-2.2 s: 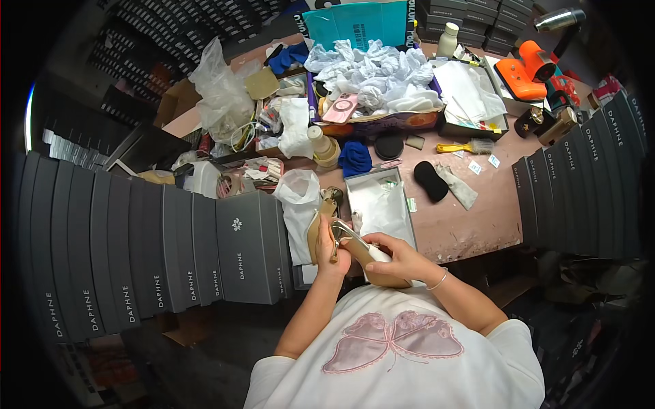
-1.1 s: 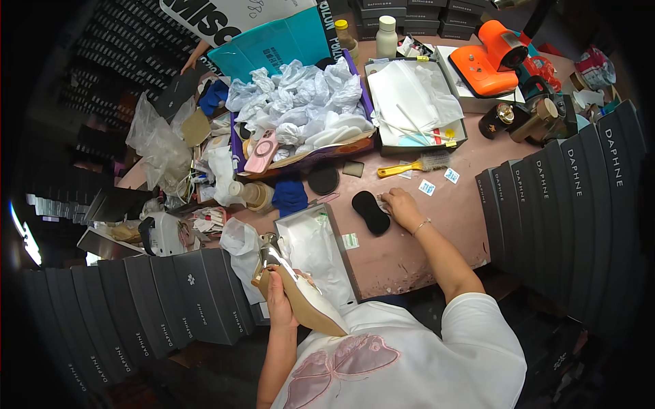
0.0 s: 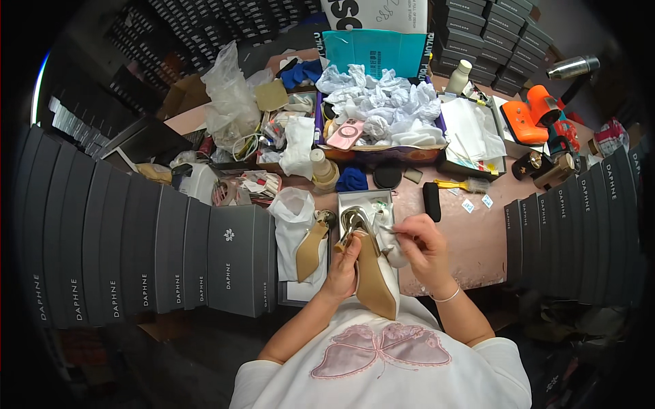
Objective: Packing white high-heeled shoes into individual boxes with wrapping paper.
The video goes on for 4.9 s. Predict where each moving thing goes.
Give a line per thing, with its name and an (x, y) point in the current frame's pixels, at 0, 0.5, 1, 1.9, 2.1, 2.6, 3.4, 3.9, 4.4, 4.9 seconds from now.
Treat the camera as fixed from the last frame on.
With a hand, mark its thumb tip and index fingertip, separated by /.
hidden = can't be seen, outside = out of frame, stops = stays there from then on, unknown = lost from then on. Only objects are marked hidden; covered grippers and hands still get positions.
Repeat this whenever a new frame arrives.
white high-heeled shoe: (372, 268) (377, 274) (377, 275) (360, 269) (350, 265) (337, 260) (345, 265) (337, 268) (352, 276) (354, 276)
grey wiping cloth: (389, 241) (380, 253) (382, 230) (369, 248) (375, 226) (321, 155) (334, 159) (354, 236) (357, 249) (366, 257)
left hand: (350, 238)/(365, 238) (354, 245)/(374, 238) (352, 247)/(372, 248) (331, 242)/(343, 229) (319, 240)/(333, 227) (309, 241)/(323, 231) (319, 242)/(333, 232) (318, 242)/(332, 239) (336, 243)/(351, 243) (341, 246)/(355, 248)
right hand: (397, 241)/(396, 226) (381, 254)/(384, 247) (383, 225)/(385, 220) (378, 246)/(375, 240) (373, 201)/(369, 195) (320, 159)/(317, 152) (334, 167)/(335, 152) (358, 232)/(356, 227) (352, 246)/(354, 241) (356, 246)/(357, 242)

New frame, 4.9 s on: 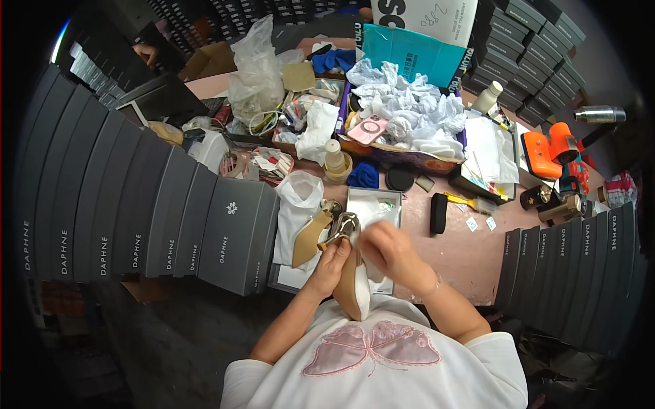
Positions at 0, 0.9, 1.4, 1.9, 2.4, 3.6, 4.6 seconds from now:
white high-heeled shoe: (352, 273) (374, 276) (358, 265) (365, 245) (352, 258) (471, 267) (390, 281)
grey wiping cloth: (368, 256) (394, 227) (419, 239) (420, 226) stops
white shoe wrapping bag: hidden hidden hidden hidden hidden (423, 169) (326, 214)
left hand: (344, 241)/(357, 245) (373, 252)/(374, 241) (342, 232)/(354, 226) (360, 246)/(354, 229) (303, 252)/(282, 233) (389, 188)/(374, 193) (321, 232)/(329, 225)
right hand: (361, 244)/(363, 240) (392, 203)/(393, 197) (435, 210)/(429, 208) (391, 246)/(381, 228) (370, 287)/(374, 263) (468, 282)/(448, 260) (404, 285)/(378, 281)

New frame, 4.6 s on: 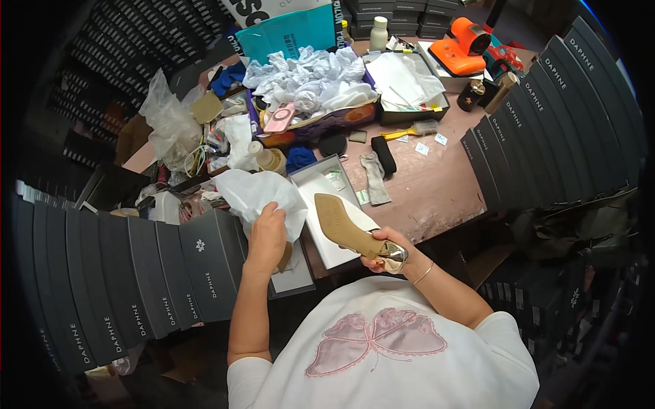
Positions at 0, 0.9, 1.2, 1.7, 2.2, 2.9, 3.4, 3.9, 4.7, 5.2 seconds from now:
white high-heeled shoe: (352, 231) (367, 220) (374, 210) (424, 196) (410, 198) stops
white high-heeled shoe: (286, 256) (286, 256) (286, 256) (279, 223) (307, 257) (307, 237) (298, 257) (300, 254) (310, 232) (335, 223)
white shoe wrapping bag: (261, 199) (313, 181) (372, 191) (425, 186) (413, 187) stops
white shoe wrapping bag: (249, 207) (249, 207) (249, 207) (249, 207) (249, 207) (266, 227) (269, 250) (274, 235) (272, 234) (321, 219)
left hand: (277, 222)/(283, 213) (342, 234)/(351, 206) (397, 271)/(419, 248) (298, 239)/(274, 224) (317, 267)/(313, 243) (298, 247)/(294, 244) (287, 254)/(268, 239) (282, 227)/(276, 213) (320, 247)/(319, 228) (380, 272)/(389, 251)
right hand: (376, 230)/(350, 239) (378, 208)/(356, 216) (367, 180)/(353, 178) (412, 203)/(411, 193) (337, 237)/(320, 230) (337, 240)/(322, 231) (329, 269)/(313, 225) (341, 274)/(315, 238) (325, 208)/(312, 211) (330, 182)/(312, 184)

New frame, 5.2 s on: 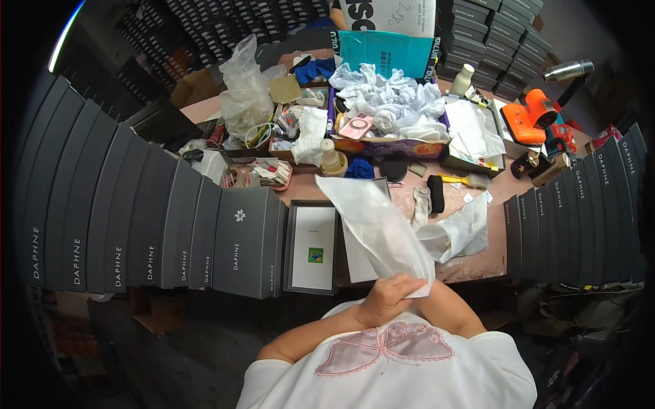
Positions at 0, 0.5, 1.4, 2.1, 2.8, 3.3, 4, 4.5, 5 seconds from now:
white high-heeled shoe: (448, 240) (448, 240) (448, 240) (448, 240) (468, 248) (414, 234) (368, 231) hidden hidden
white high-heeled shoe: (387, 240) (310, 198) (411, 214) (359, 247) (355, 237) hidden hidden hidden hidden
white shoe wrapping bag: (457, 231) (457, 231) (457, 231) (457, 231) (474, 241) (412, 234) (366, 231) hidden hidden
white shoe wrapping bag: (379, 233) (330, 226) (388, 221) (359, 247) (355, 233) hidden hidden hidden hidden
white tissue paper sheet: hidden hidden (325, 158) (360, 216) (366, 225) hidden hidden hidden hidden
grey shoebox base: (368, 233) (368, 233) (368, 233) (368, 233) (368, 233) (368, 233) (368, 233) (368, 233) (361, 245)
grey DAPHNE shoebox lid: (312, 247) (312, 247) (312, 247) (312, 247) (312, 247) (312, 247) (310, 246) (380, 228) (363, 236)
left hand: (408, 297)/(425, 281) (321, 237)/(323, 228) (329, 180)/(322, 173) (366, 242)/(366, 236) (433, 237)/(445, 249) (383, 238)/(384, 207) (329, 270)/(326, 270) (354, 252)/(341, 241) (337, 246)/(346, 247)
right hand: (392, 203)/(372, 199) (370, 232)/(350, 231) (392, 252)/(395, 239) (370, 275)/(376, 254) (494, 228)/(493, 221) (491, 247)/(460, 222) (382, 243)/(383, 220) (401, 226)/(404, 225) (374, 245)/(385, 226)

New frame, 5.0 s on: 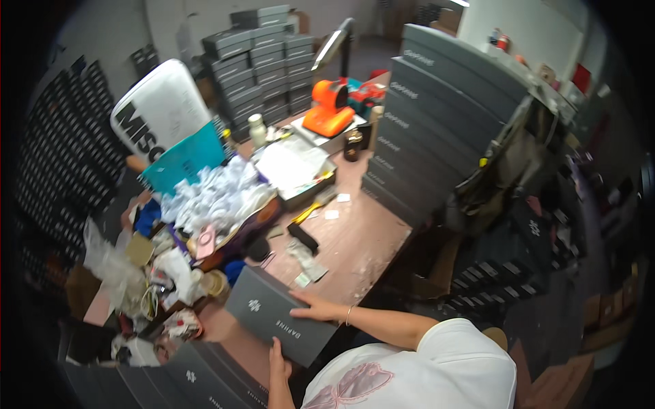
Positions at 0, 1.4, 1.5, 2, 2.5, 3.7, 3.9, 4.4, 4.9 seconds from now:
white high-heeled shoe: hidden hidden hidden hidden hidden (271, 295) (262, 298) (285, 331) (262, 317)
white shoe wrapping bag: hidden hidden hidden hidden hidden (257, 293) (248, 299) (269, 330) (249, 320)
grey shoebox base: hidden (227, 374) (227, 374) (253, 373) (279, 304) (225, 317) stops
grey DAPHNE shoebox lid: (200, 389) (200, 389) (200, 389) (247, 369) (279, 297) (219, 375) stops
left hand: (272, 337)/(281, 331) (314, 344)/(302, 330) (276, 380)/(261, 373) (263, 392)/(256, 394) (273, 329)/(273, 329) (295, 318)/(293, 309) (274, 326)/(280, 314) (270, 320)/(274, 303) (243, 320)/(239, 313)
right hand: (293, 314)/(289, 293) (332, 289)/(320, 274) (283, 356)/(264, 335) (271, 365)/(277, 354) (321, 285)/(319, 289) (282, 278)/(279, 271) (277, 275)/(273, 274) (290, 294)/(288, 294) (286, 310)/(285, 303)

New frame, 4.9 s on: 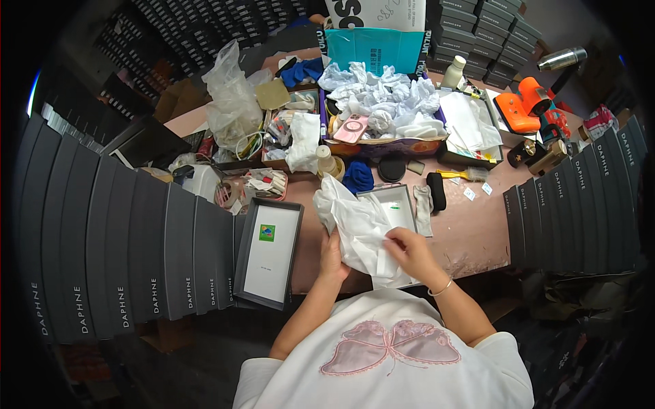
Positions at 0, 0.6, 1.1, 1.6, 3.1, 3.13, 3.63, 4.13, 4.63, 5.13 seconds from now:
white high-heeled shoe: (354, 231) (348, 228) (389, 209) (376, 262) (355, 253) (355, 255) (352, 264) (362, 262) (362, 265) (368, 268)
white shoe wrapping bag: (356, 231) (350, 228) (383, 210) (315, 211) stops
left hand: (337, 222)/(335, 211) (336, 226)/(335, 215) (335, 206)/(342, 210) (351, 226)/(343, 222) (352, 257)/(345, 239) (347, 252)/(345, 237) (331, 221)/(330, 214) (346, 219)/(347, 207) (344, 219)/(341, 212) (351, 220)/(351, 210)
right hand: (387, 245)/(390, 237) (371, 264)/(368, 246) (392, 262)/(392, 239) (418, 280)/(408, 272) (342, 252)/(348, 247) (343, 249)/(348, 246) (331, 253)/(342, 259) (372, 274)/(361, 264) (341, 237)/(343, 239) (355, 253)/(358, 255)

